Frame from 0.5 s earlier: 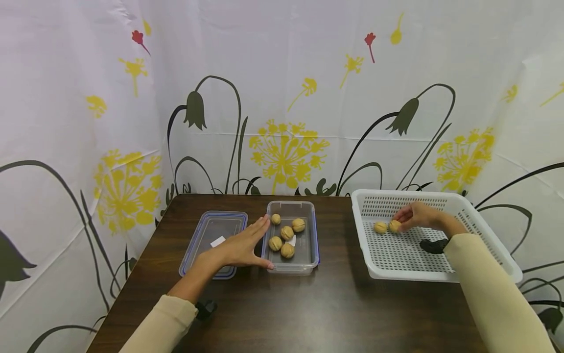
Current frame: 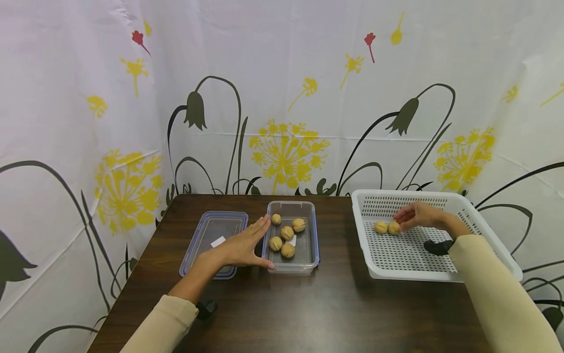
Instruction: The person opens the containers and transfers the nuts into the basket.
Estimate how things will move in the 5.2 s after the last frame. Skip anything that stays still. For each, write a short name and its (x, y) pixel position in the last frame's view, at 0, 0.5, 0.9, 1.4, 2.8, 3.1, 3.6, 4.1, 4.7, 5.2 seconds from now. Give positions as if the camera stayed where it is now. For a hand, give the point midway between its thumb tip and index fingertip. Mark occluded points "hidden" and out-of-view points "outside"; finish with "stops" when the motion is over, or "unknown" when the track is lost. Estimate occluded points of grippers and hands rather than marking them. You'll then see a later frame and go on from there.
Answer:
right hand: (383, 223) (383, 213) (374, 207) (350, 203) (287, 233) (284, 242) (280, 249) (277, 251) (277, 251) (281, 245)

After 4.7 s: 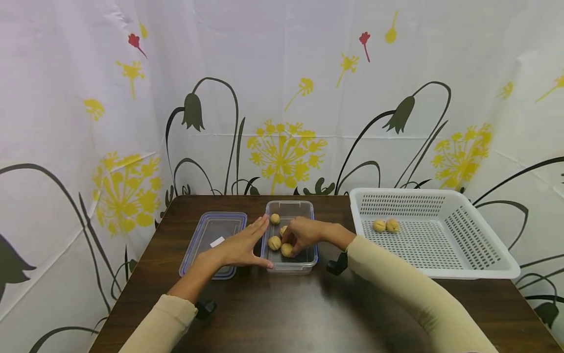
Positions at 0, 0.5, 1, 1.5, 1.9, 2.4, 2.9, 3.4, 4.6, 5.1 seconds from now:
walnut: (287, 250) (290, 244) (300, 236) (315, 227) (332, 218) (362, 207) (389, 209) (405, 217) (407, 226) (405, 225)
right hand: (276, 250) (280, 245) (288, 235) (304, 227) (322, 219) (350, 208) (376, 210) (391, 219) (391, 219) (381, 209)

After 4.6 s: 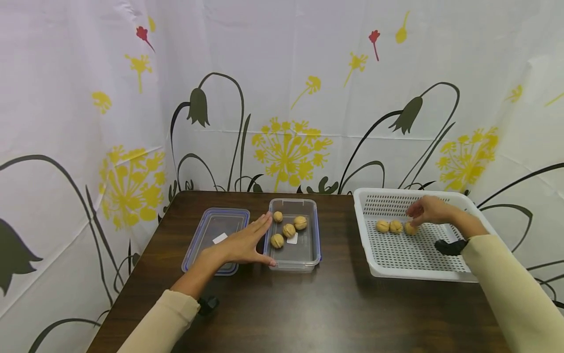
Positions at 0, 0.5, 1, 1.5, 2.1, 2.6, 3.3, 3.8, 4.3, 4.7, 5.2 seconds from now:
walnut: (278, 241) (278, 241) (278, 241) (278, 241) (278, 241) (278, 241) (278, 241) (277, 243) (277, 247) (282, 243) (291, 234)
right hand: (395, 220) (386, 209) (366, 203) (347, 201) (318, 206) (296, 219) (274, 239) (270, 243) (268, 247) (271, 243) (279, 234)

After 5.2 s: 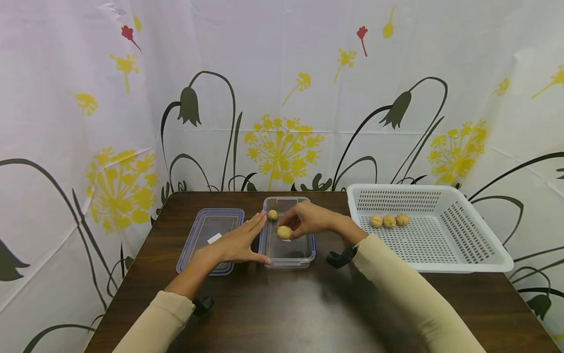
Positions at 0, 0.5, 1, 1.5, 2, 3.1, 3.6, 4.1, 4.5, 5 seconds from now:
walnut: (285, 232) (301, 225) (326, 216) (353, 205) (383, 202) (416, 220) (415, 224) stops
right hand: (274, 232) (290, 224) (315, 217) (342, 206) (371, 204) (404, 221) (405, 224) (401, 211) (387, 200) (361, 194)

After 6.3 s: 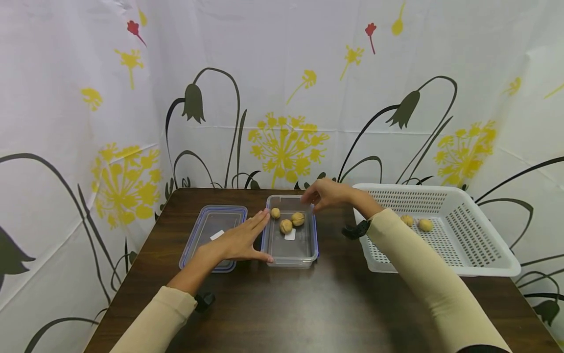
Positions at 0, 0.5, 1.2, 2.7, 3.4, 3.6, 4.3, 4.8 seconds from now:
walnut: (285, 227) (285, 227) (286, 229) (291, 227) (315, 215) (325, 211) (367, 200) (384, 204)
right hand: (296, 207) (282, 217) (276, 225) (280, 229) (304, 216) (314, 213) (355, 202) (371, 205)

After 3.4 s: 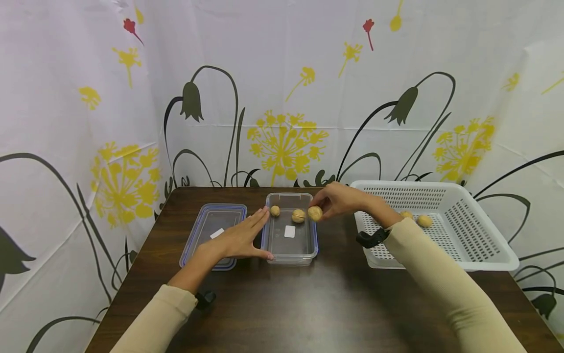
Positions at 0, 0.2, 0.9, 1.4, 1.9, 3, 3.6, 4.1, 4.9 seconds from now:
walnut: (315, 213) (324, 209) (366, 197) (383, 201) (386, 206) (388, 211) stops
right hand: (304, 214) (313, 211) (354, 199) (370, 203) (372, 207) (368, 202) (336, 196) (305, 201) (288, 204)

